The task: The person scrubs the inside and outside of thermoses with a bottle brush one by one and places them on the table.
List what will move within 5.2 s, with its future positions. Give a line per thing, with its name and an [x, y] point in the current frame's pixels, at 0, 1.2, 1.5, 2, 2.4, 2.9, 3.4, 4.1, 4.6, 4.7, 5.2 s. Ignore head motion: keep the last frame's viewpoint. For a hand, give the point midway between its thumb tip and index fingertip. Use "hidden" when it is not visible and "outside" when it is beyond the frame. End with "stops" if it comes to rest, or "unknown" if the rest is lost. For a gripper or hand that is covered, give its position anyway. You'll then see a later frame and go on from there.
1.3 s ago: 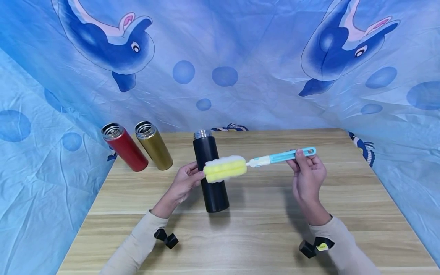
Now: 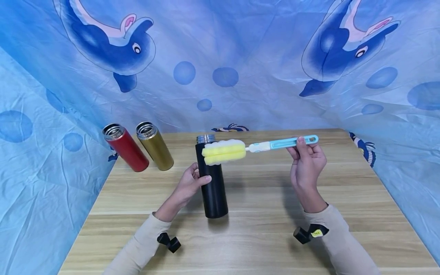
black thermos: [212, 177] [213, 178] [214, 179] [217, 178] [214, 176] [212, 171] [210, 170] [209, 164] [208, 165] [208, 165] [211, 169]
yellow sponge bottle brush with blue handle: [259, 147] [259, 144] [260, 144] [262, 144] [264, 144] [264, 148] [261, 155] [260, 169] [259, 181] [259, 182] [259, 173]
left hand: [205, 173] [209, 173] [211, 174] [209, 174] [207, 172] [204, 170] [202, 167] [200, 164] [199, 163] [199, 163] [202, 168]
right hand: [299, 138] [300, 138] [300, 139] [302, 139] [305, 140] [303, 144] [301, 149] [296, 159] [294, 164] [294, 164] [293, 159]

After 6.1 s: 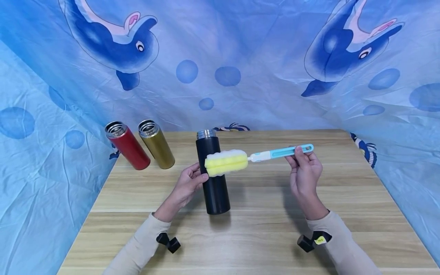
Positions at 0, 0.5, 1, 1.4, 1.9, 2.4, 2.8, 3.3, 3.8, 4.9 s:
black thermos: [213, 173] [213, 173] [213, 175] [213, 176] [213, 174] [214, 173] [215, 174] [213, 170] [210, 166] [204, 159]
yellow sponge bottle brush with blue handle: [260, 157] [261, 152] [261, 147] [261, 146] [259, 145] [259, 145] [262, 144] [260, 149] [258, 155] [258, 170]
left hand: [205, 170] [206, 171] [207, 170] [207, 170] [208, 169] [207, 170] [207, 170] [205, 167] [200, 163] [196, 156]
right hand: [296, 146] [298, 142] [299, 139] [300, 138] [300, 138] [299, 139] [302, 140] [299, 142] [297, 147] [293, 158]

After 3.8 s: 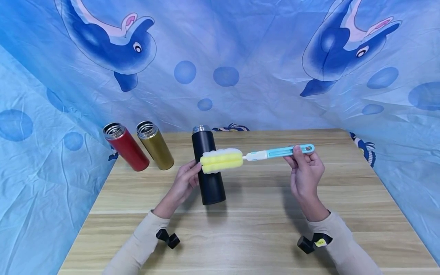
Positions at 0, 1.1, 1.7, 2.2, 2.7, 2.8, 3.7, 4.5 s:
black thermos: [209, 167] [202, 159] [202, 158] [201, 157] [201, 157] [201, 157] [198, 155] [192, 151]
yellow sponge bottle brush with blue handle: [257, 156] [257, 171] [255, 183] [255, 184] [264, 180] [265, 181] [264, 180] [273, 170]
left hand: [199, 164] [195, 157] [193, 156] [191, 155] [192, 156] [193, 156] [189, 155] [187, 153]
right hand: [295, 147] [292, 158] [290, 166] [289, 168] [299, 166] [300, 166] [299, 166] [310, 158]

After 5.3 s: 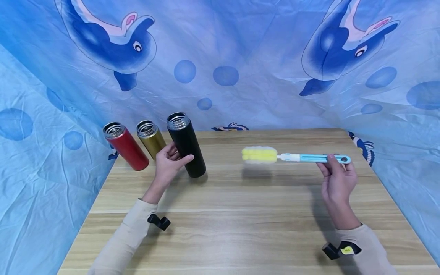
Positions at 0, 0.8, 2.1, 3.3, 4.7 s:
yellow sponge bottle brush with blue handle: [291, 157] [309, 149] [319, 149] [307, 160] [303, 164]
left hand: [182, 147] [182, 146] [182, 145] [182, 146] [170, 175]
right hand: [331, 154] [345, 158] [348, 161] [319, 174] [306, 174]

